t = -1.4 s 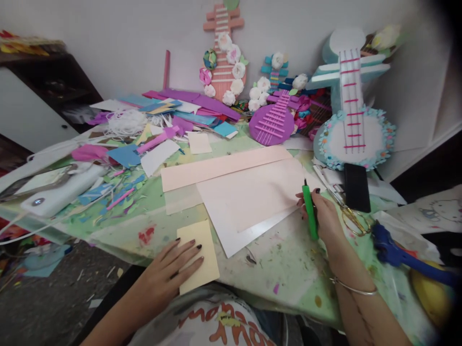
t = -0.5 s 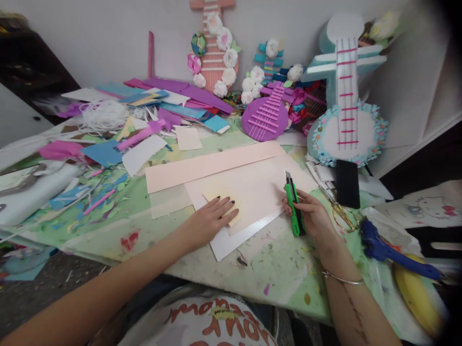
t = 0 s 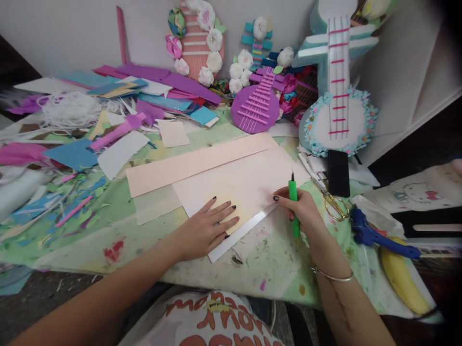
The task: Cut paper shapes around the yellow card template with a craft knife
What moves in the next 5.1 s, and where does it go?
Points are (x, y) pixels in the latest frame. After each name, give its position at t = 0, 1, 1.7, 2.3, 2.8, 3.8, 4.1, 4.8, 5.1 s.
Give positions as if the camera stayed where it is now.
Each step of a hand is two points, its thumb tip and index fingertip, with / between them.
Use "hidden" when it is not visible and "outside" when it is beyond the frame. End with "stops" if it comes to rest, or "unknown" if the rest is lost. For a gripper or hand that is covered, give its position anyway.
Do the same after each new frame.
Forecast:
green craft knife: (294, 205) (249, 198) (252, 200) (251, 202) (251, 202) (250, 202) (251, 202) (251, 201) (255, 202)
left hand: (225, 231)/(239, 220) (225, 239)/(239, 224) (224, 242)/(230, 225) (224, 240)/(228, 223) (221, 240)/(223, 219) (222, 240)/(222, 219) (221, 240)/(222, 220) (226, 240)/(223, 220) (235, 231)/(227, 219)
right hand: (274, 197)/(277, 196) (239, 201)/(241, 202) (241, 204)/(247, 206) (239, 204)/(247, 205) (239, 205)/(247, 206) (237, 206)/(248, 206) (237, 206)/(248, 206) (240, 206)/(246, 205) (242, 207)/(247, 204)

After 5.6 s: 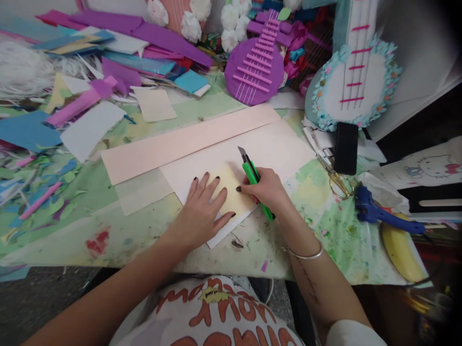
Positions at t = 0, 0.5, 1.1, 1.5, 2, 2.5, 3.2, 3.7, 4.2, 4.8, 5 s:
green craft knife: (256, 183) (255, 183) (255, 182) (255, 181) (255, 182) (255, 182) (257, 184) (257, 183) (257, 183) (278, 165) (291, 163)
left hand: (231, 211)/(227, 192) (229, 208)/(226, 189) (229, 208)/(225, 190) (230, 209)/(227, 190) (230, 209)/(226, 190) (231, 210)/(226, 191) (233, 211)/(226, 189) (234, 211)/(227, 189) (234, 212)/(226, 189) (231, 209)/(235, 184) (232, 210)/(238, 184)
right hand: (240, 188)/(245, 186) (241, 187)/(246, 186) (241, 186)/(245, 186) (240, 186)/(245, 186) (240, 187)/(246, 186) (240, 187)/(246, 187) (240, 187)/(245, 186) (239, 186)/(245, 185) (239, 186)/(245, 186) (281, 149)/(273, 150) (294, 146)/(287, 146)

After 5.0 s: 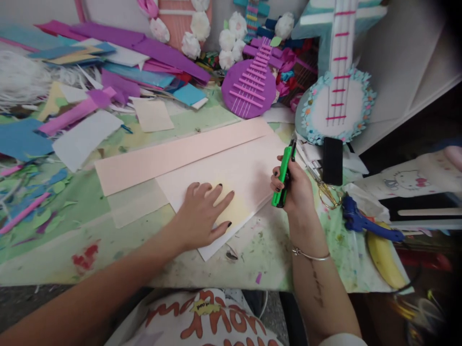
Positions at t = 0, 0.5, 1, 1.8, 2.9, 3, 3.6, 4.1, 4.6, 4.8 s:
green craft knife: (283, 175) (262, 178) (262, 181) (262, 182) (262, 182) (262, 182) (259, 183) (257, 184) (275, 169) (312, 156)
left hand: (227, 220)/(234, 195) (227, 219)/(233, 195) (227, 218)/(232, 195) (227, 218)/(231, 195) (226, 219)/(233, 196) (226, 219)/(232, 196) (237, 222)/(232, 196) (239, 218)/(233, 195) stops
right hand: (286, 159)/(279, 159) (259, 172)/(258, 167) (258, 173)/(256, 169) (257, 175)/(255, 170) (258, 176)/(255, 170) (258, 177)/(254, 170) (255, 180)/(249, 169) (253, 181)/(246, 168) (278, 167)/(287, 140) (315, 161)/(279, 143)

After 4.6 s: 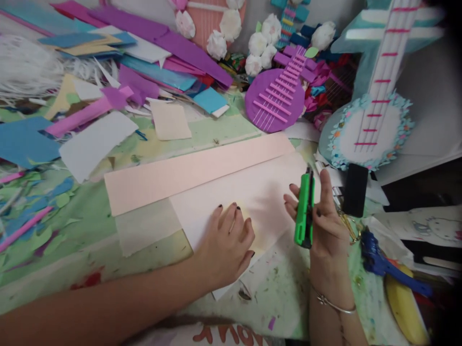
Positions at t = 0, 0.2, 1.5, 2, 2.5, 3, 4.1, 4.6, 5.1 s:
green craft knife: (305, 208) (361, 209) (283, 238) (283, 242) (284, 243) (284, 243) (274, 275) (264, 273) (259, 271)
long pink paper strip: (204, 170) (204, 170) (204, 170) (204, 170) (204, 170) (204, 170) (204, 170) (209, 166) (207, 161)
left hand: (253, 251)/(250, 224) (253, 251)/(251, 224) (248, 240)/(245, 211) (250, 247)/(246, 214) (250, 251)/(249, 216) (248, 249)/(250, 217) (254, 254)/(247, 215) (208, 168)/(195, 153) (202, 156)/(194, 154)
right hand: (313, 209)/(321, 175) (368, 220)/(314, 179) (271, 231)/(259, 226) (276, 234)/(262, 232) (276, 233)/(262, 231) (275, 233)/(263, 234) (264, 260)/(254, 255) (253, 261)/(251, 253) (249, 259)/(245, 250)

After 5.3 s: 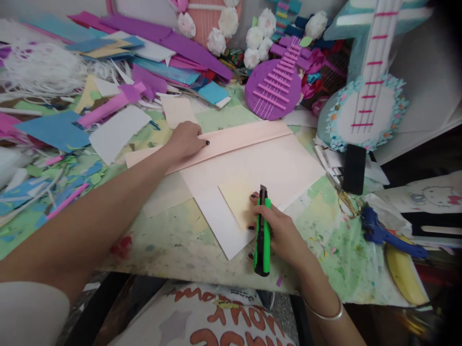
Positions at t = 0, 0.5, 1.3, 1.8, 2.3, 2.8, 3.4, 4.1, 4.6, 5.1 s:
green craft knife: (263, 233) (262, 233) (264, 235) (264, 233) (264, 235) (296, 246) (282, 250) (282, 250) (283, 251) hidden
left hand: (206, 141)/(200, 142) (240, 197)/(245, 192) (240, 213)/(247, 201) (240, 214)/(247, 202) (234, 215)/(246, 200) (241, 215)/(252, 200) (247, 223)/(250, 199) (247, 223)/(250, 199) (248, 223)/(251, 200) (254, 219)/(252, 192)
right hand: (253, 224)/(249, 217) (252, 226)/(252, 217) (253, 227)/(253, 217) (252, 227)/(254, 218) (251, 227)/(252, 218) (281, 234)/(287, 227) (274, 240)/(273, 232) stops

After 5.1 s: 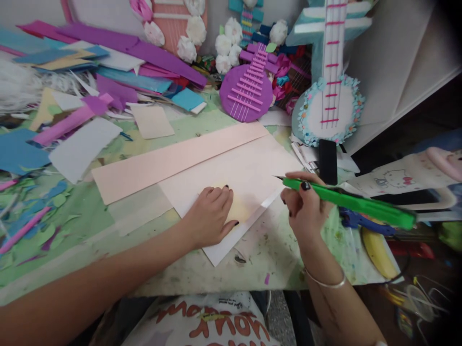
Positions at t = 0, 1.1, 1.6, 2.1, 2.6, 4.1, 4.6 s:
green craft knife: hidden (272, 174) (283, 168) (281, 168) (281, 170) (260, 184) (259, 186)

